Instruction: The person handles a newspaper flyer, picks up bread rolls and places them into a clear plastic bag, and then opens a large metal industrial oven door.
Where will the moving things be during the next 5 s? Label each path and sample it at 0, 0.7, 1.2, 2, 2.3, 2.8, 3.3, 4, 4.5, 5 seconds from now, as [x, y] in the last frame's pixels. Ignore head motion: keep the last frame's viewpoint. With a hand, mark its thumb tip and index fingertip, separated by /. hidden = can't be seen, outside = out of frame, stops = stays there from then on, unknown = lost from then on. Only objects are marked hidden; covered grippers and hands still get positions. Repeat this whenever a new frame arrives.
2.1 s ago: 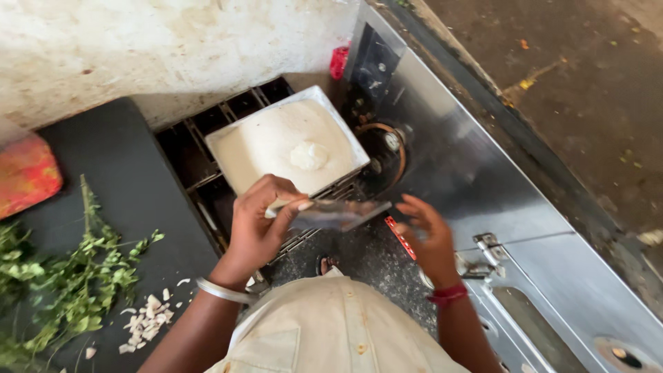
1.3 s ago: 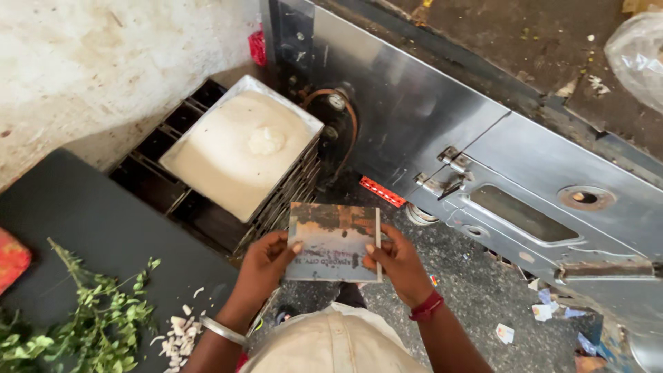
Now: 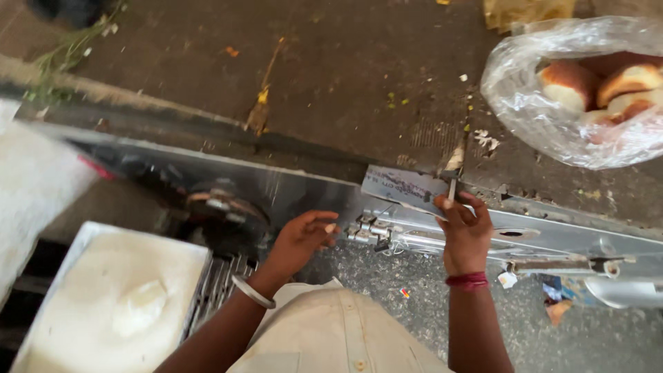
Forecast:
printed flyer: [406, 189] [422, 142] [435, 147] [423, 151] [338, 156] stops
clear plastic bag of bread rolls: [585, 91] [585, 91] [585, 91] [585, 91] [585, 91] [585, 91] [585, 91] [606, 144] [444, 245] [363, 289]
left hand: [328, 228]/[334, 217] [395, 146]/[395, 126] [411, 149]/[414, 112] [402, 147]/[406, 114] [395, 149]/[401, 113] [404, 165]/[394, 118] [390, 114]/[363, 99] [393, 116]/[370, 100] [369, 141]/[347, 106] [343, 321]/[335, 275]
right hand: [449, 204]/[462, 194] [454, 165]/[460, 154] [466, 172]/[471, 163] [455, 172]/[464, 168] [449, 177]/[455, 184] [454, 207]/[453, 217] [563, 144]/[608, 136] [556, 160]/[583, 124] [450, 279]/[436, 261] [386, 327]/[365, 326]

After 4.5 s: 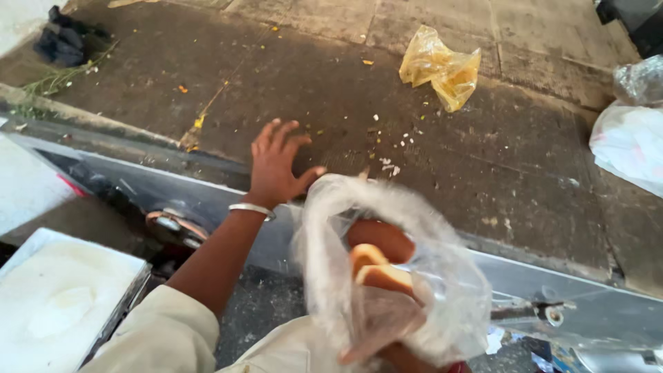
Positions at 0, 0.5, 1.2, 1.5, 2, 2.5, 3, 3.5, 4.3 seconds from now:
clear plastic bag of bread rolls: [392, 271] [300, 330] outside outside outside outside outside outside [194, 366]
left hand: [320, 169]/[302, 139] [294, 346]/[291, 298] [251, 361]/[206, 299] outside/[193, 328] outside/[131, 363] [189, 360]/[183, 366] [215, 346]/[223, 328] outside/[259, 347] [253, 341]/[265, 337]
right hand: [377, 296]/[369, 280] [314, 340]/[298, 340] outside [325, 341]/[318, 327] [284, 364]/[280, 343] [322, 358]/[311, 329] [342, 330]/[341, 324] [348, 344]/[351, 334] outside/[327, 325]

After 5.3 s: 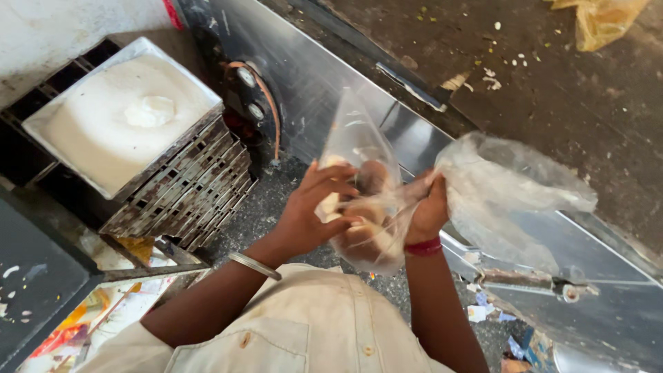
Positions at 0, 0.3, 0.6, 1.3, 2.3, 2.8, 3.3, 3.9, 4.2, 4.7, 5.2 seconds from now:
clear plastic bag of bread rolls: [368, 202] [362, 202] [369, 210] [375, 224] [374, 225] [459, 253] [433, 262] [394, 220] [394, 233] [382, 248] [371, 214]
left hand: [355, 228]/[356, 193] [328, 204]/[309, 132] [321, 205]/[353, 182] [353, 227]/[363, 181] [338, 206]/[344, 186] [430, 262]/[455, 200] [419, 276]/[440, 250] [383, 195]/[389, 183] [371, 170]/[376, 169] [381, 202]/[389, 204] [383, 163]/[378, 174]
right hand: [441, 176]/[428, 184] [477, 162]/[461, 175] [480, 162]/[464, 171] [406, 199]/[395, 203] [477, 203]/[473, 191] [489, 246]/[479, 233] [490, 261]/[479, 243] [572, 240]/[580, 210] [480, 241]/[460, 193] [423, 252]/[403, 212] [416, 254]/[437, 213]

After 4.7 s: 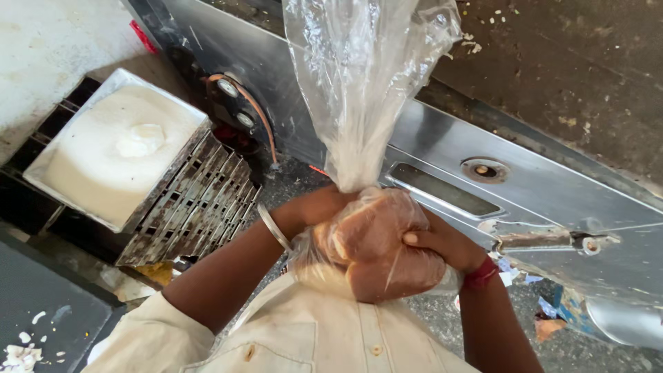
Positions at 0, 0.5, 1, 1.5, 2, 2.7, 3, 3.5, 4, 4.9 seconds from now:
clear plastic bag of bread rolls: [371, 240] [355, 208] [333, 225] [368, 203] [323, 213] [370, 179] [350, 206] [352, 216] [357, 222] [343, 220]
left hand: [364, 196]/[374, 196] [358, 157]/[356, 168] [376, 217]/[371, 220] [368, 165]/[375, 167] [336, 136]/[347, 134] [331, 157]/[347, 154] [354, 181]/[347, 163] [364, 185]/[355, 168] [370, 176]/[375, 166] [356, 185]/[358, 161]
right hand: [407, 238]/[386, 201] [406, 241]/[420, 198] [432, 237]/[425, 178] [341, 254]/[338, 252] [388, 168]/[389, 158] [342, 200]/[349, 169] [354, 203]/[362, 167] [364, 186]/[397, 156] [366, 181]/[390, 153] [360, 199]/[364, 150]

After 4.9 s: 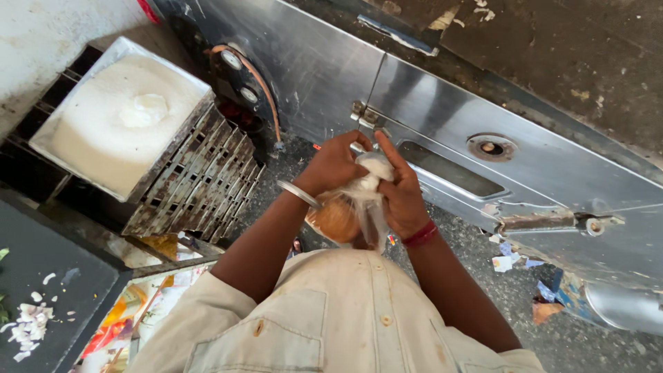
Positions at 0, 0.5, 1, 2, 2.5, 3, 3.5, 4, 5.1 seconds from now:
clear plastic bag of bread rolls: [350, 210] [341, 215] [341, 221] [368, 233] [370, 217] [355, 236] [320, 218] [269, 190] [308, 175]
steel oven door with window: [452, 171] [452, 171] [452, 171] [452, 171] [452, 171] [452, 171] [452, 171] [442, 189] [454, 216]
left hand: [365, 174]/[367, 149] [356, 190]/[371, 159] [343, 204]/[337, 157] [368, 213]/[366, 191] [346, 210]/[355, 188] [332, 212]/[344, 201] [319, 216]/[328, 203] [264, 204]/[264, 193] [310, 195]/[313, 184]
right hand: [369, 190]/[375, 139] [363, 194]/[374, 140] [360, 208]/[366, 159] [377, 222]/[412, 170] [359, 215]/[416, 161] [360, 219]/[363, 188] [312, 222]/[312, 188] [368, 153]/[376, 141] [379, 248]/[378, 246]

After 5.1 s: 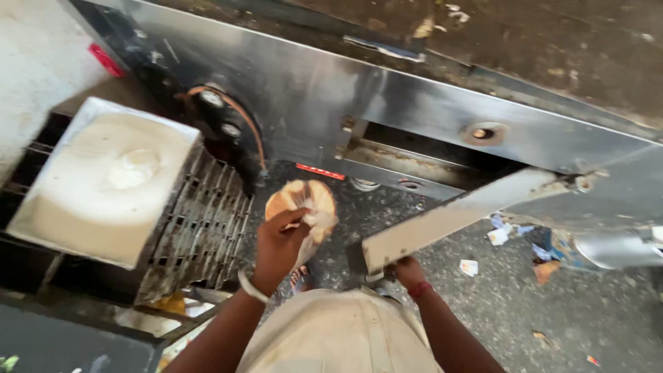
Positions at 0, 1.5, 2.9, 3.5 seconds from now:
clear plastic bag of bread rolls: [302, 212] [435, 194] [469, 137] [469, 137]
steel oven door with window: [456, 216] [597, 277] [648, 300] [622, 288]
left hand: [307, 226]/[308, 214] [431, 238]/[434, 216] [526, 273]/[518, 259] [481, 267]/[479, 255]
right hand: [387, 260]/[385, 258] [441, 191]/[436, 184] [582, 278]/[610, 263] [569, 267]/[597, 270]

